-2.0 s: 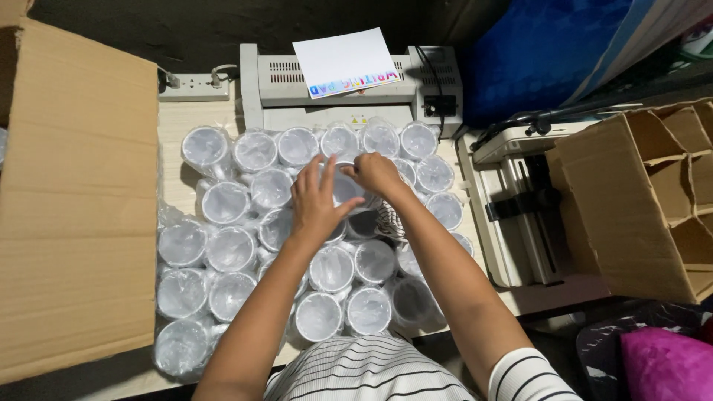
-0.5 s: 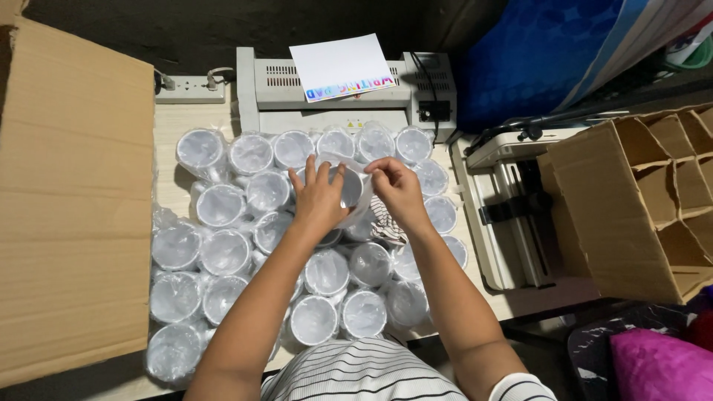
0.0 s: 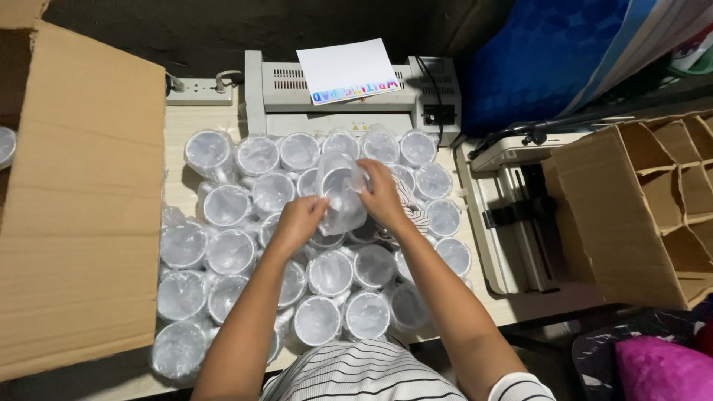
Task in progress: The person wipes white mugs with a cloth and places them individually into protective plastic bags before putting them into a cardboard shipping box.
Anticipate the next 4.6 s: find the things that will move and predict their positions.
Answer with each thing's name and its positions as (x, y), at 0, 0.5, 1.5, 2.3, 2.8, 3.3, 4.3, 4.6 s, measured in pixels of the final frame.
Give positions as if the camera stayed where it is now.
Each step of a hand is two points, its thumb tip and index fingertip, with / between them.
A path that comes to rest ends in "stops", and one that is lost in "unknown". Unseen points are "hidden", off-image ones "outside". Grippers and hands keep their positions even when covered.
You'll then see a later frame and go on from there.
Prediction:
white mug wrapped in clear plastic: (340, 194) (346, 197) (346, 190) (344, 189) (337, 190) (343, 193) (296, 153) (38, 121)
left hand: (328, 200)/(318, 207) (322, 170)/(332, 185) (337, 176)/(337, 164) (347, 194)/(345, 189) (322, 187)/(320, 169) (322, 188)/(328, 170) (281, 152)/(266, 111) outside/(6, 72)
right hand: (361, 182)/(363, 161) (359, 182)/(362, 166) (344, 214)/(356, 196) (349, 199)/(355, 194) (342, 190)/(348, 185) (348, 180)/(352, 175) (299, 127)/(286, 115) (77, 82)/(39, 61)

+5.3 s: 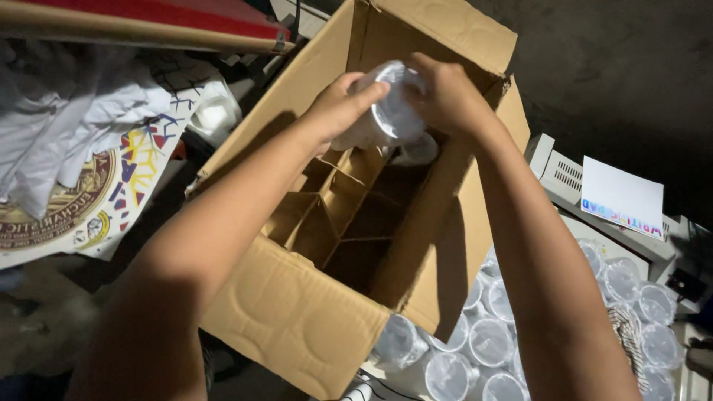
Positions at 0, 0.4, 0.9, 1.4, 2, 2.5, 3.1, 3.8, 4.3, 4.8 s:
white mug wrapped in clear plastic: (384, 106) (360, 99) (364, 113) (360, 129) (360, 139) (362, 147) (358, 146) (356, 152) stops
striped cloth: (627, 340) (627, 340) (627, 340) (627, 340) (627, 340) (627, 340) (627, 340) (627, 340) (612, 347) (582, 334)
left hand: (388, 91)/(368, 79) (366, 69)/(352, 80) (363, 91)/(363, 96) (365, 107)/(361, 108) (370, 106)/(369, 118) (373, 115)/(359, 114) (375, 111)/(362, 112) (355, 107)/(359, 114) (436, 193)/(445, 157) (561, 348)/(552, 322)
right hand: (411, 89)/(408, 58) (367, 125)/(362, 54) (369, 128)/(363, 84) (363, 148)/(353, 104) (354, 154)/(350, 122) (353, 161)/(354, 149) (343, 150)/(340, 137) (405, 151)/(410, 118) (618, 335)/(628, 325) (571, 335)/(590, 316)

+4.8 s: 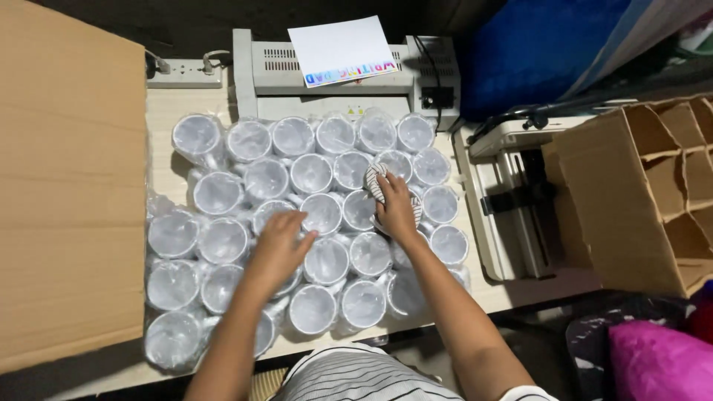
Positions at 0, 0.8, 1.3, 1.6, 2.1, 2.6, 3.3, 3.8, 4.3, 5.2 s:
white mug: (457, 277) (457, 277) (457, 277) (457, 277) (469, 303) (508, 295) (325, 252) (313, 225) (300, 215) (328, 238)
clear plastic bag: (458, 277) (458, 277) (458, 277) (458, 277) (475, 303) (519, 291) (345, 234) (324, 211) (306, 219) (310, 242)
striped cloth: (390, 194) (399, 201) (402, 201) (413, 212) (408, 217) stops
left hand: (315, 236)/(305, 216) (376, 228)/(387, 200) (385, 230)/(392, 207) (401, 237)/(409, 215) (470, 292)/(468, 290) (486, 281)/(495, 266) (287, 221)/(326, 221) (271, 210)/(313, 205) (282, 209)/(311, 200) (288, 209)/(323, 209)
right hand: (377, 202)/(380, 176) (383, 217)/(387, 189) (401, 219)/(401, 195) (485, 252)/(500, 238) (468, 292)/(478, 273) (509, 286)/(516, 279) (356, 194)/(351, 200) (332, 220)/(339, 199) (342, 237)/(341, 236) (347, 223)/(340, 200)

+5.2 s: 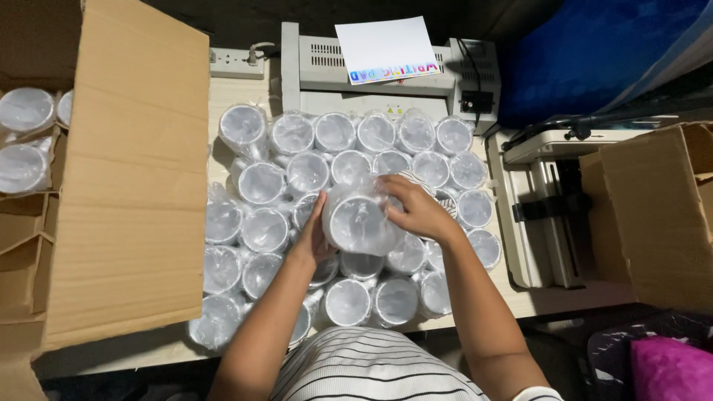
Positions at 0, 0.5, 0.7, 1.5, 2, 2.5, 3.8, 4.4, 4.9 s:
white mug: (360, 222) (377, 200) (384, 197) (410, 176) (380, 179) (380, 180) (361, 179) (370, 176) (377, 185)
clear plastic bag: (361, 216) (373, 201) (367, 198) (359, 175) (350, 166) (403, 158) stops
striped cloth: (435, 200) (435, 200) (435, 200) (435, 200) (435, 200) (435, 200) (433, 187) (399, 187) (385, 218)
left hand: (321, 193)/(353, 196) (331, 207)/(341, 207) (321, 195)/(331, 197) (350, 190)/(338, 165) (334, 192)/(334, 180) (346, 172)/(350, 171) (320, 164)/(353, 162) (336, 161)/(368, 164) (361, 168)/(350, 159)
right hand: (380, 208)/(375, 185) (402, 186)/(398, 181) (409, 181)/(410, 187) (447, 171)/(440, 175) (404, 174)/(408, 189) (405, 176)/(408, 190) (455, 190)/(451, 186) (366, 217)/(381, 193) (359, 245)/(353, 202)

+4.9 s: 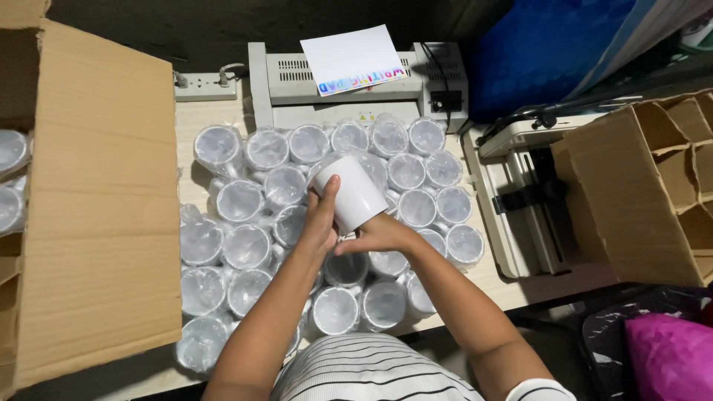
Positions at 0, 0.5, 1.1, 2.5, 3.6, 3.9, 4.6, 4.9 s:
white mug: (350, 194) (345, 181) (347, 180) (350, 186) (370, 193) (364, 202) (363, 210) (362, 207)
striped cloth: (362, 226) (343, 223) (348, 232) (353, 245) (365, 250) (364, 253) (361, 260) (360, 262)
left hand: (334, 179)/(325, 171) (310, 170)/(337, 168) (320, 172)/(323, 165) (321, 182)/(330, 170) (310, 174)/(345, 158) (332, 182)/(338, 165) (358, 196)/(337, 158) (349, 196)/(334, 153)
right hand: (339, 255)/(331, 213) (343, 226)/(340, 194) (344, 216)/(339, 209) (367, 211)/(349, 194) (372, 233)/(365, 207) (369, 252)/(358, 207) (346, 271)/(347, 215) (405, 216)/(364, 208)

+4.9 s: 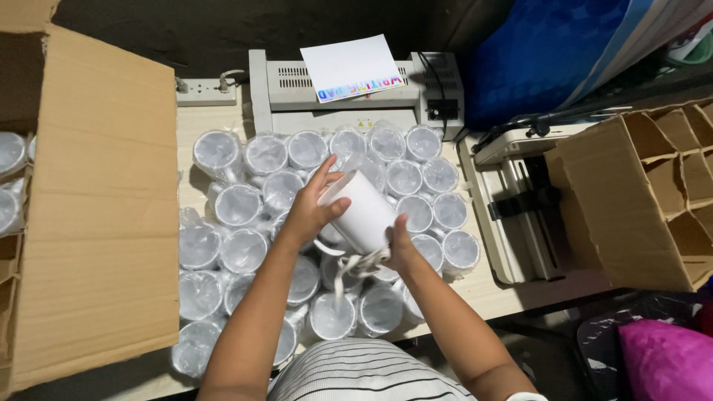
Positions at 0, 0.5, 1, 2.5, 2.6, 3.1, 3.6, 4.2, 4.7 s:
white mug: (360, 212) (359, 213) (360, 188) (358, 185) (355, 178) (334, 167) (346, 184) (358, 187) (358, 196)
striped cloth: (359, 265) (383, 259) (413, 194) (392, 236) (374, 233) (384, 203) (385, 176) (390, 173) (395, 181)
left hand: (348, 200)/(332, 158) (332, 187)/(349, 163) (321, 185)/(343, 184) (313, 169)/(335, 168) (309, 169)/(329, 168) (289, 174)/(301, 163) (306, 179)/(322, 173) (308, 176)/(329, 176) (319, 183)/(338, 185)
right hand: (401, 221)/(361, 213) (400, 191)/(375, 192) (446, 165)/(432, 164) (371, 180)/(348, 179) (372, 184)/(348, 182) (404, 189)/(394, 180) (396, 171)/(385, 148) (397, 158)/(380, 151) (396, 158)/(375, 157)

